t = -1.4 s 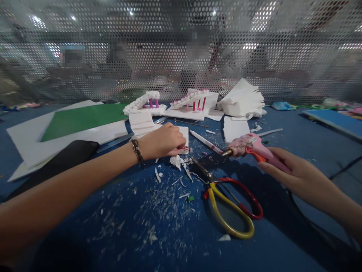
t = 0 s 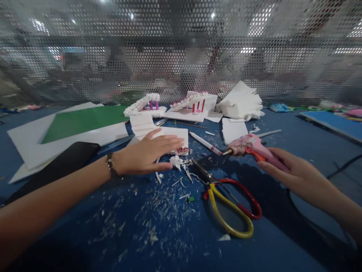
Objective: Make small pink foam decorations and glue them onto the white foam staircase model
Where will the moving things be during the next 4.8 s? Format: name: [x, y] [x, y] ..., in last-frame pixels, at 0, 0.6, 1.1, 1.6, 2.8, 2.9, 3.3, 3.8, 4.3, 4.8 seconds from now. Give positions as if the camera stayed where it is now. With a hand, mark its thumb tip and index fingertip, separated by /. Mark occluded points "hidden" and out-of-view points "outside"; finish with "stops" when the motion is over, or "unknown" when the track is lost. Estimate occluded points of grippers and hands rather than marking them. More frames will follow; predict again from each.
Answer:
pink hot glue gun: [253, 147] [261, 143] [266, 142] [274, 155] [290, 187] [290, 187] hidden hidden hidden hidden
scissors with red and yellow handles: [220, 192] [220, 192] [220, 192] [220, 192] [217, 164] [217, 161] [215, 161] [206, 164] [203, 162] [202, 160]
left hand: [170, 168]/[180, 147] [174, 156]/[176, 148] [171, 155]/[176, 149] [173, 156]/[174, 155] [172, 155]/[171, 153] [172, 155]/[171, 153] [171, 153]/[171, 152] [170, 153]/[170, 153] [171, 152]/[169, 150] [171, 152]/[170, 149]
right hand: [251, 163]/[252, 160] [257, 159]/[257, 155] [261, 157]/[268, 161] [268, 159]/[275, 154] [213, 173]/[224, 167] [210, 167]/[221, 158] [210, 166]/[221, 158] [202, 169]/[211, 161] [199, 166]/[210, 160] [199, 165]/[208, 159]

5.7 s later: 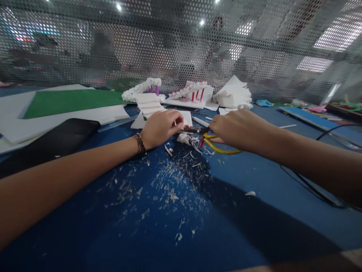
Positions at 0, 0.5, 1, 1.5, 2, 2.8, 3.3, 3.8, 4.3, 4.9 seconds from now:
scissors with red and yellow handles: [208, 135] [209, 135] [211, 134] [209, 134] [214, 134] [226, 171] stops
white foam staircase model with green pillars and pink roses: [158, 110] [160, 112] [160, 112] [160, 112] [159, 110] [167, 115] [163, 112] stops
left hand: [178, 126]/[176, 127] [178, 134]/[177, 131] [180, 132]/[178, 132] [180, 131]/[178, 132] [180, 121]/[179, 122] [173, 132]/[175, 130] [167, 146]/[167, 149] [165, 148]/[173, 150] [169, 150]/[174, 149] [169, 150]/[173, 151]
right hand: [208, 140]/[214, 136] [210, 137]/[214, 134] [211, 137]/[213, 131] [206, 139]/[211, 131] [212, 138]/[220, 134] [211, 141]/[205, 142] [185, 134]/[177, 134] [182, 137]/[178, 137] [187, 124]/[186, 128] [183, 132]/[182, 134]

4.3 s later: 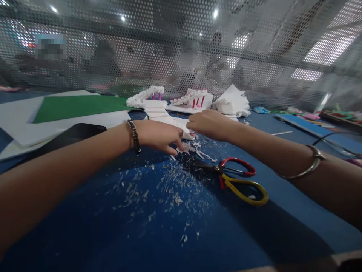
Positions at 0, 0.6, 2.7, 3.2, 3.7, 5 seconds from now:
white foam staircase model with green pillars and pink roses: [165, 118] [165, 118] [162, 115] [162, 115] [164, 116] [219, 110]
crumpled white scrap: [186, 148] [184, 147] [192, 160] stops
right hand: [188, 130]/[188, 133] [185, 137]/[184, 139] [183, 139]/[181, 137] [184, 136]/[181, 137] [180, 138]/[181, 135] [250, 134]/[238, 132]

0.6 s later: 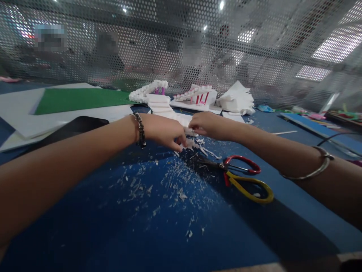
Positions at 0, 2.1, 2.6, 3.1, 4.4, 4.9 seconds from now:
white foam staircase model with green pillars and pink roses: [169, 113] [166, 111] [165, 110] [168, 112] [227, 106] [233, 108]
crumpled white scrap: [189, 144] [199, 157] stops
right hand: [188, 134]/[187, 135] [187, 136]/[184, 134] [187, 133]/[185, 134] [184, 134]/[184, 132] [260, 131]/[246, 130] [251, 141]/[241, 145]

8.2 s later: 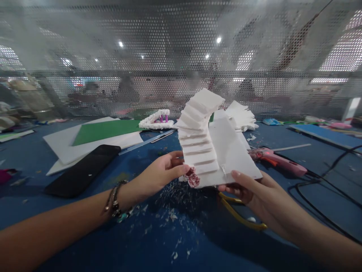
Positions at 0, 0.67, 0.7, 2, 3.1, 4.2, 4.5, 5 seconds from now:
white foam staircase model with green pillars and pink roses: [213, 141] [213, 139] [213, 138] [216, 135] [218, 131] [210, 139] [203, 152] [202, 155]
left hand: [188, 166]/[191, 157] [191, 170]/[194, 157] [191, 170]/[194, 158] [190, 170]/[196, 163] [183, 163]/[185, 165] [178, 160]/[181, 163] [176, 154]/[178, 158] [177, 154]/[180, 163]
right hand: [224, 170]/[215, 168] [222, 173]/[213, 168] [222, 173]/[212, 168] [228, 170]/[223, 175] [225, 170]/[215, 164] [219, 176]/[207, 172] [214, 184]/[202, 184] [214, 186]/[200, 182]

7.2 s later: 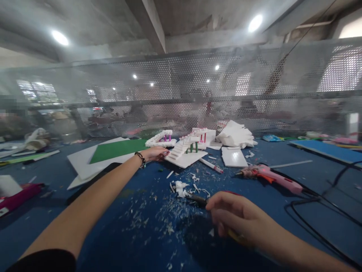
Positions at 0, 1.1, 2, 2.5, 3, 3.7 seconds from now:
crumpled white scrap: [180, 189] [163, 166] [140, 151] stops
left hand: [166, 152]/[167, 152] [159, 167]/[160, 171] [149, 173]/[158, 167] [152, 182]/[162, 178] stops
right hand: [203, 211]/[202, 213] [206, 207]/[209, 219] [223, 135]/[223, 134] [212, 133]/[212, 130] [215, 131]/[216, 129] [214, 128]/[215, 126]

